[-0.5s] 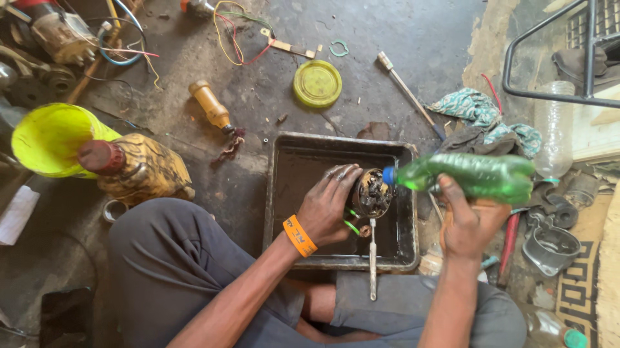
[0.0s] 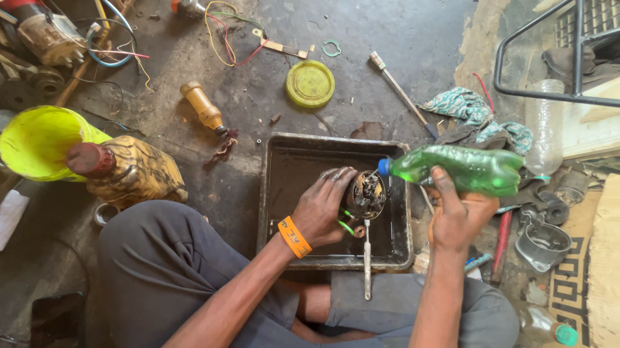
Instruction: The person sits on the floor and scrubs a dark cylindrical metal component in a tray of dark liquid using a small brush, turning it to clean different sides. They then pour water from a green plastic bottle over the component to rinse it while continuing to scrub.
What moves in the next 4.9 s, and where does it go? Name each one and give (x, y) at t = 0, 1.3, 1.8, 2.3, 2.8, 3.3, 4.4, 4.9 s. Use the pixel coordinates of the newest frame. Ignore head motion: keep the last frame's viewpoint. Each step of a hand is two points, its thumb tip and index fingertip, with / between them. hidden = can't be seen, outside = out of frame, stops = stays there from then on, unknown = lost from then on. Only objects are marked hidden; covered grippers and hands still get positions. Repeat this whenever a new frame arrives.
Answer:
green plastic bottle with blue cap: (458, 170) (462, 172) (467, 174) (462, 175) (460, 180) (449, 179) (457, 168) (457, 172)
dark cylindrical metal component with green wire: (365, 194) (364, 196) (363, 194) (359, 190) (357, 190) (356, 188) (340, 202) (338, 198)
left hand: (348, 218)/(351, 169) (349, 220)/(350, 171) (354, 219)/(348, 170) (349, 213)/(344, 165) (352, 216)/(341, 165) (356, 213)/(340, 165) (337, 194)/(338, 203) (330, 180)/(336, 191)
right hand: (438, 170)/(451, 159) (447, 174)/(459, 162) (447, 174)/(463, 162) (443, 176)/(461, 165) (439, 182)/(454, 168) (429, 181)/(442, 167) (441, 172)/(452, 160) (436, 173)/(453, 163)

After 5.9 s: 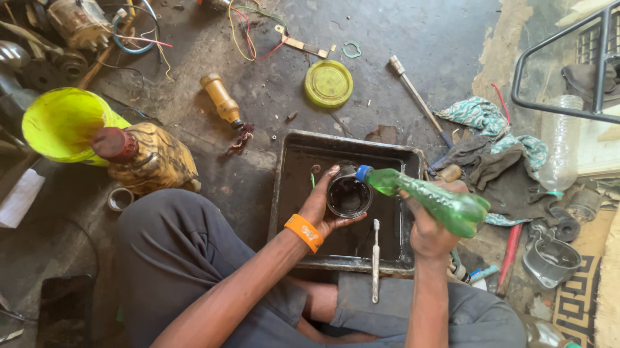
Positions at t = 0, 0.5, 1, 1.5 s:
green plastic bottle with blue cap: (431, 199) (429, 202) (434, 203) (480, 195)
dark cylindrical metal component with green wire: (348, 191) (341, 184) (338, 180) (341, 179)
left hand: (333, 168)/(352, 176) (331, 165)/(345, 175) (333, 167)/(340, 175) (343, 175)/(338, 172)
right hand: (401, 191)/(411, 186) (401, 202)/(412, 193) (408, 198)/(423, 194) (458, 187)/(497, 172)

